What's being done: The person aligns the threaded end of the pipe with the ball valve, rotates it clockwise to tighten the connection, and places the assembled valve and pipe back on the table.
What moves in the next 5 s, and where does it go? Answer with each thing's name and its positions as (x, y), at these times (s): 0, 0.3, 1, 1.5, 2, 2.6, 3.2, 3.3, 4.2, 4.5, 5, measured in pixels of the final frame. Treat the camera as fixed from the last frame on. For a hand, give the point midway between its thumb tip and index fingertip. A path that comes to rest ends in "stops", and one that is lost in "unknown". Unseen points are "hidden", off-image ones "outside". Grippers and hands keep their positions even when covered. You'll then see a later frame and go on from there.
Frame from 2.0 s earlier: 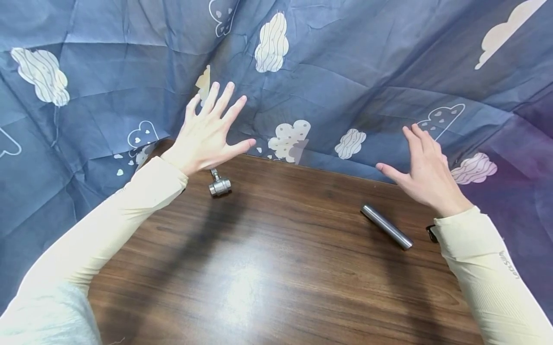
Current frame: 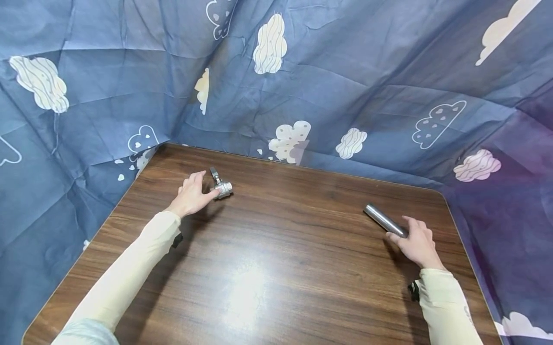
left hand: (221, 180) (223, 187) (227, 190) (230, 191) (230, 190) (230, 191) (230, 190) (230, 189) (231, 187) (232, 186) (232, 181)
right hand: (404, 224) (405, 232) (408, 234) (410, 236) (409, 236) (407, 236) (406, 236) (406, 236) (405, 232) (403, 231) (404, 226)

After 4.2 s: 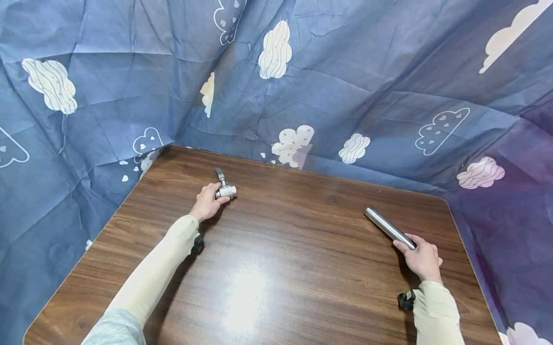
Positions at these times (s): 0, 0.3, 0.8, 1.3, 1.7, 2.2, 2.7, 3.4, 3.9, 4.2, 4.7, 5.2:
steel ball valve with lever handle: (226, 191) (226, 190) (227, 186) (228, 183) (228, 182) (232, 184) (237, 188) (243, 192) (251, 196) (255, 197) (261, 198) (266, 198)
threaded steel pipe: (391, 229) (389, 228) (390, 224) (391, 220) (389, 216) (382, 211) (371, 207) (359, 205) (347, 206) (342, 206) (329, 205) (327, 208)
left hand: (234, 190) (234, 189) (235, 184) (237, 183) (237, 182) (241, 183) (246, 187) (253, 192) (261, 197) (265, 198) (270, 199) (275, 199)
right hand: (408, 238) (406, 236) (406, 232) (407, 228) (405, 225) (399, 221) (390, 216) (380, 214) (369, 214) (365, 213) (353, 212) (351, 213)

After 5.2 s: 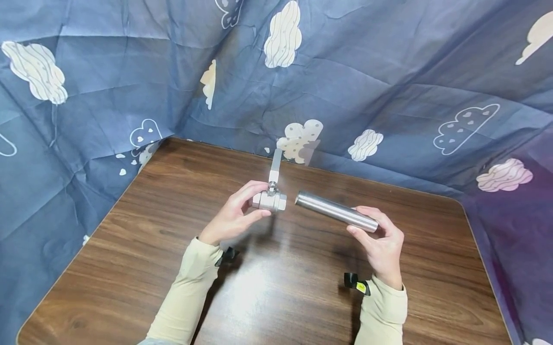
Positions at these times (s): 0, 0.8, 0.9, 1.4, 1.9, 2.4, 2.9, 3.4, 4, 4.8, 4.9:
threaded steel pipe: (336, 212) (328, 215) (327, 215) (327, 215) stops
right hand: (362, 219) (354, 222) (353, 222) (352, 222) (351, 222) (349, 222) (351, 222) (352, 221) (352, 219) stops

